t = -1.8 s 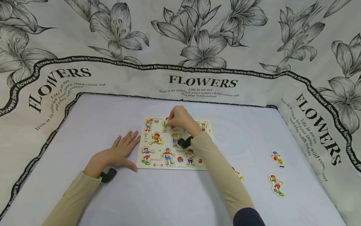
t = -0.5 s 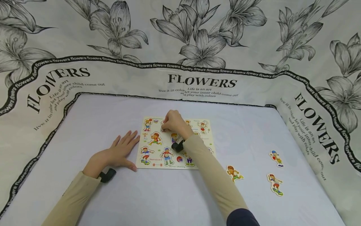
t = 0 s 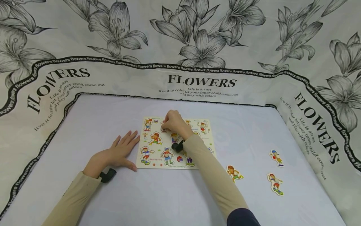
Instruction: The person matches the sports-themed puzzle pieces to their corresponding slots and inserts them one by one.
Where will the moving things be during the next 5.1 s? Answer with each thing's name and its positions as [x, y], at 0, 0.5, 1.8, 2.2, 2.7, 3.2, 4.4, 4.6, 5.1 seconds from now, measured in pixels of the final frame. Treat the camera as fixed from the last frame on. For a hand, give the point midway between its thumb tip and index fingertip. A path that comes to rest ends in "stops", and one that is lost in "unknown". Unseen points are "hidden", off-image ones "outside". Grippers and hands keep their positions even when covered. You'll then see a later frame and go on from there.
right hand: [169, 126] [170, 126] [214, 115] [240, 116] [272, 122] [288, 139] [282, 157] [282, 157] [278, 154]

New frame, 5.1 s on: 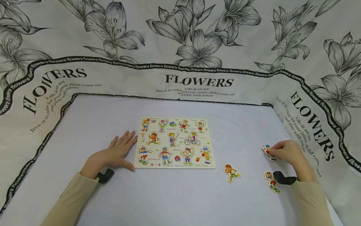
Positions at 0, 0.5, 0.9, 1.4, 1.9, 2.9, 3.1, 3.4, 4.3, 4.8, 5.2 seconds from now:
blue-capped table tennis player puzzle piece: [269, 152] [262, 147] [253, 143] [239, 141] [225, 142] [209, 151] [207, 154] stops
right hand: [275, 152] [266, 147] [257, 143] [245, 141] [231, 142] [215, 150] [213, 151] [213, 153] [213, 154] [221, 151] [228, 154]

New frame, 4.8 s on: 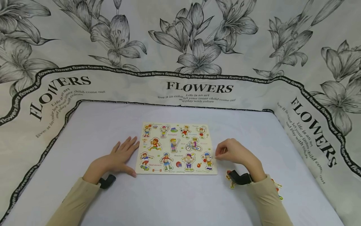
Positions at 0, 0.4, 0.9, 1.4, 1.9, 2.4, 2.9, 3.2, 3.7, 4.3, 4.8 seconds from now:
running child puzzle piece: [232, 178] [232, 178] [232, 178] [232, 178] [231, 177] [226, 172] [218, 167] [213, 163] [201, 157] [188, 149] [174, 144]
right hand: [222, 157] [229, 160] [238, 176] [239, 178] [238, 177] [234, 172] [227, 167] [222, 163] [211, 157] [196, 150] [181, 146]

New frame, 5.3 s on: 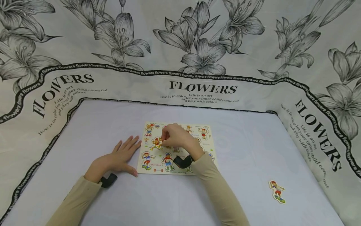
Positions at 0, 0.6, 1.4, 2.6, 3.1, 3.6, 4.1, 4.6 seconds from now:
right hand: [169, 143] [161, 143] [162, 145] [163, 144] [168, 143] [184, 145] [207, 149] [229, 157]

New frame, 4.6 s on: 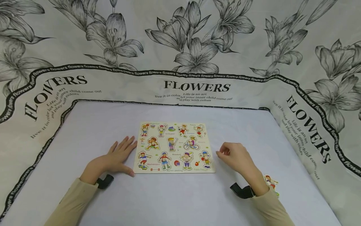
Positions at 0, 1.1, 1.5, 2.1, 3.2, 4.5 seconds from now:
skateboarding child puzzle piece: [272, 185] [272, 185] [271, 185] [271, 186] [257, 173] [233, 158]
right hand: [224, 154] [272, 176] [274, 181] [274, 181] [262, 168] [237, 155]

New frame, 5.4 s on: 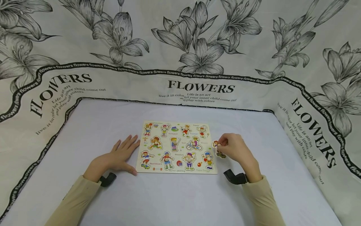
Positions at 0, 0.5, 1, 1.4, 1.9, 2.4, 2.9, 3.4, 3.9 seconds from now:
skateboarding child puzzle piece: [219, 149] [207, 145] [193, 143] [182, 142] [169, 144] [155, 149] [148, 158] stops
right hand: [224, 146] [212, 142] [198, 141] [188, 140] [174, 142] [161, 146] [155, 154] [153, 157] [153, 157]

